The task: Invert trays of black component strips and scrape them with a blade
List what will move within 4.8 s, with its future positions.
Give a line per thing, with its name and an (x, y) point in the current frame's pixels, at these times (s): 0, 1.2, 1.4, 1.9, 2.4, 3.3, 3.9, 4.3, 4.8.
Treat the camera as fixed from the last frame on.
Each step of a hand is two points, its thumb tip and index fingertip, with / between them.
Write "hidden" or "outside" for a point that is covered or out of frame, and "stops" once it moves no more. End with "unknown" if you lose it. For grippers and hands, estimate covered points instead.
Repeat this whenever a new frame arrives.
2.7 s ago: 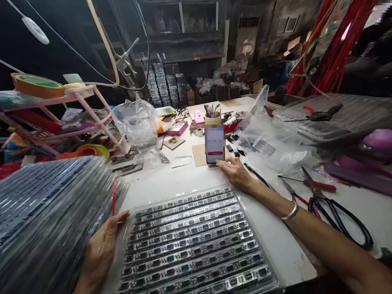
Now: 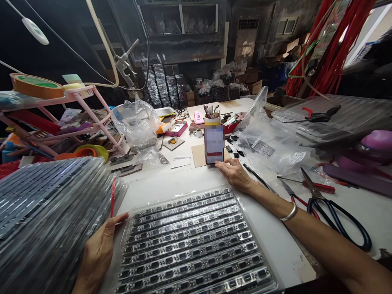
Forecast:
smartphone with lit screen: (214, 145) (214, 145) (214, 146) (208, 146) (207, 146) (207, 147) (207, 147) (208, 146) (215, 145)
left hand: (114, 220)/(125, 216) (113, 223)/(126, 217) (114, 223)/(127, 217) (114, 224)/(128, 217) (114, 223)/(127, 217) (110, 262)/(116, 242) (112, 264)/(117, 241) stops
right hand: (221, 169)/(214, 165) (229, 149)/(226, 147) (227, 147)/(219, 150) (216, 147)/(209, 149) (217, 151)/(211, 155) (235, 173)/(230, 174) (214, 167)/(216, 165) (211, 166)/(212, 161) (217, 165)/(219, 159)

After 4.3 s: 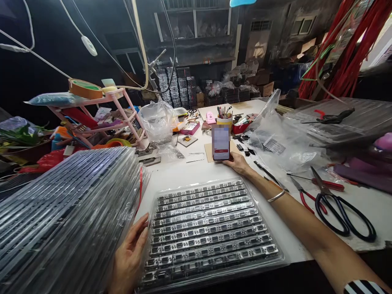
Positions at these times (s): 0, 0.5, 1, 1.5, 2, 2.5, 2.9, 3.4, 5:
clear tray of black component strips: (206, 229) (206, 229) (206, 229) (206, 229) (205, 226) (205, 222) stops
empty clear ribbed plastic tray: (206, 227) (206, 227) (206, 227) (206, 227) (205, 224) (205, 219) stops
left hand: (148, 228)/(147, 216) (149, 227)/(148, 216) (149, 228)/(149, 216) (145, 232)/(147, 220) (148, 242)/(149, 225) stops
right hand: (223, 161)/(224, 157) (229, 161)/(231, 156) (228, 161)/(231, 155) (229, 162)/(232, 156) (261, 204)/(254, 195) (259, 206)/(252, 195) (258, 208)/(252, 195) (259, 208)/(253, 196) (260, 209)/(254, 198)

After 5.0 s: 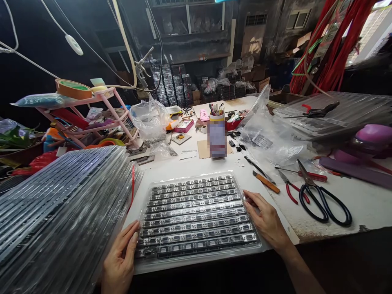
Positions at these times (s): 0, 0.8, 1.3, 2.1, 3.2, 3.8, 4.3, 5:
empty clear ribbed plastic tray: (195, 213) (199, 217) (197, 215) (194, 212) (167, 197) outside outside outside
left hand: (137, 236)/(139, 224) (126, 246)/(134, 231) (103, 249)/(107, 223) (137, 235)/(141, 220) (93, 243)/(120, 239) outside/(15, 251) (140, 269)/(147, 260) (160, 259)/(164, 255)

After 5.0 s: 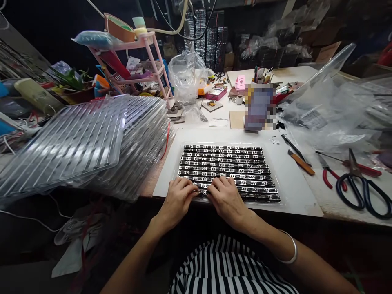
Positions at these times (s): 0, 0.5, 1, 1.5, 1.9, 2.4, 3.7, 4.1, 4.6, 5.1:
left hand: (196, 191)/(199, 190) (201, 192)/(202, 192) (227, 211)/(235, 204) (236, 214)/(249, 208) (248, 217)/(261, 207) (248, 215)/(259, 205) (170, 182)/(173, 175) (178, 182)/(180, 184) (180, 180)/(178, 164) (185, 185)/(181, 166)
right hand: (210, 192)/(211, 194) (218, 192)/(220, 195) (243, 205)/(238, 204) (271, 209)/(261, 203) (268, 209)/(260, 210) (273, 209)/(261, 206) (278, 176)/(274, 166) (281, 172)/(276, 166) (285, 170)/(276, 165) (281, 169)/(272, 166)

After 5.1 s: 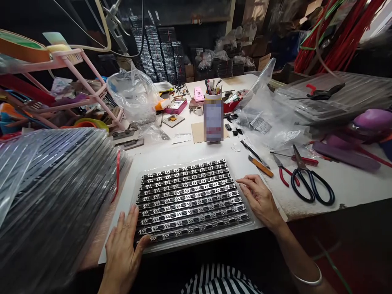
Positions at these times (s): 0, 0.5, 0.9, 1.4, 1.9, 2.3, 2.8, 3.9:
left hand: (145, 233)/(136, 209) (144, 232)/(135, 210) (144, 232)/(134, 209) (146, 212)/(135, 190) (136, 185)/(135, 176) (138, 189)/(139, 184) (132, 189)/(131, 182) (133, 217)/(127, 196)
right hand: (242, 185)/(236, 181) (234, 186)/(231, 187) (238, 184)/(233, 190) (243, 181)/(238, 176) (242, 183)/(237, 177) (231, 166)/(227, 167) (231, 165)/(228, 160) (241, 186)/(238, 172)

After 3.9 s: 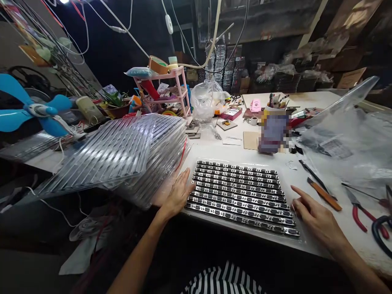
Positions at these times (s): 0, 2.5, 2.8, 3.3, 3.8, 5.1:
empty clear ribbed plastic tray: (107, 151) (113, 144) (111, 136) (244, 154) (237, 189) (223, 194)
left hand: (194, 183)/(190, 169) (140, 168)/(143, 163) (147, 178)/(148, 167) (169, 183)/(174, 170) (183, 191)/(186, 185) (200, 180)/(198, 168)
right hand: (294, 199)/(290, 186) (298, 206)/(291, 195) (294, 207)/(289, 197) (352, 169)/(318, 157) (291, 198)/(288, 187) (277, 184)/(268, 173)

